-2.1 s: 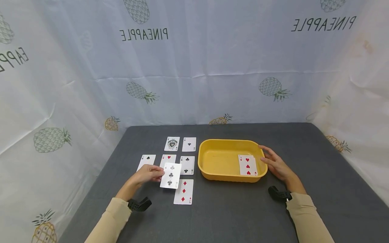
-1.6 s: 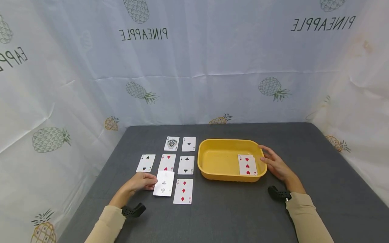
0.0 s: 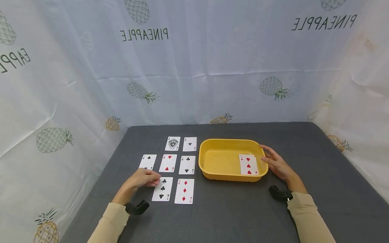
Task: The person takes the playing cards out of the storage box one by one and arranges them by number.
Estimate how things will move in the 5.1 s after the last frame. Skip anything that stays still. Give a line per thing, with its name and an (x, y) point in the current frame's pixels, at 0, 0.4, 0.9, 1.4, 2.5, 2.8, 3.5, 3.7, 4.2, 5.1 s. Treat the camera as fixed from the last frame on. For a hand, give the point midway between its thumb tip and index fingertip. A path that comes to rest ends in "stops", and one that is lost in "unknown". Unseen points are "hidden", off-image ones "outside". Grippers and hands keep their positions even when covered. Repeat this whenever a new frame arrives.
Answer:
left hand: (159, 181) (172, 170) (192, 160) (213, 157) (241, 162) (240, 163) (246, 165) (244, 161) (245, 158) (244, 162)

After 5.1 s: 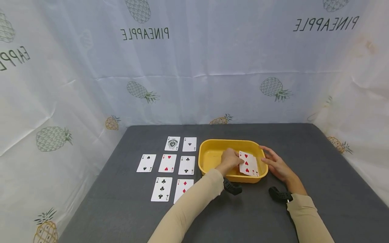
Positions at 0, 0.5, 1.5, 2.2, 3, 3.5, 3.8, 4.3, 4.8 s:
three of hearts card: (247, 163) (245, 162) (232, 152) (204, 151) (178, 158) (166, 164) (155, 172) (142, 182) (138, 188)
left hand: (244, 163) (242, 160) (227, 149) (199, 150) (171, 156) (159, 162) (149, 172) (136, 183) (130, 189)

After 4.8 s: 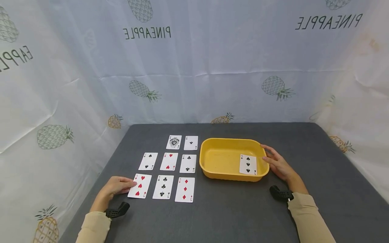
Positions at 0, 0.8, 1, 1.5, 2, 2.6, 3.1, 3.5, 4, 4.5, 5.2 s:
left hand: (132, 188) (130, 186) (132, 183) (144, 172) (167, 161) (198, 156) (222, 158) (236, 162) (240, 161) (247, 161) (250, 165)

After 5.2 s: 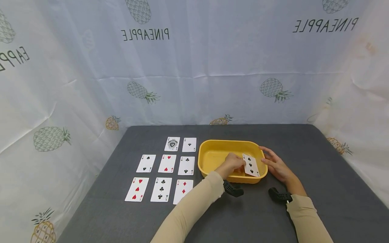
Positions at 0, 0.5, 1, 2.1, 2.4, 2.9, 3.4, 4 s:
three of spades card: (251, 165) (251, 164) (248, 158) (224, 152) (215, 151) (198, 152) (181, 156) (157, 162)
left hand: (248, 167) (247, 165) (244, 159) (218, 152) (208, 151) (191, 152) (173, 156) (147, 164)

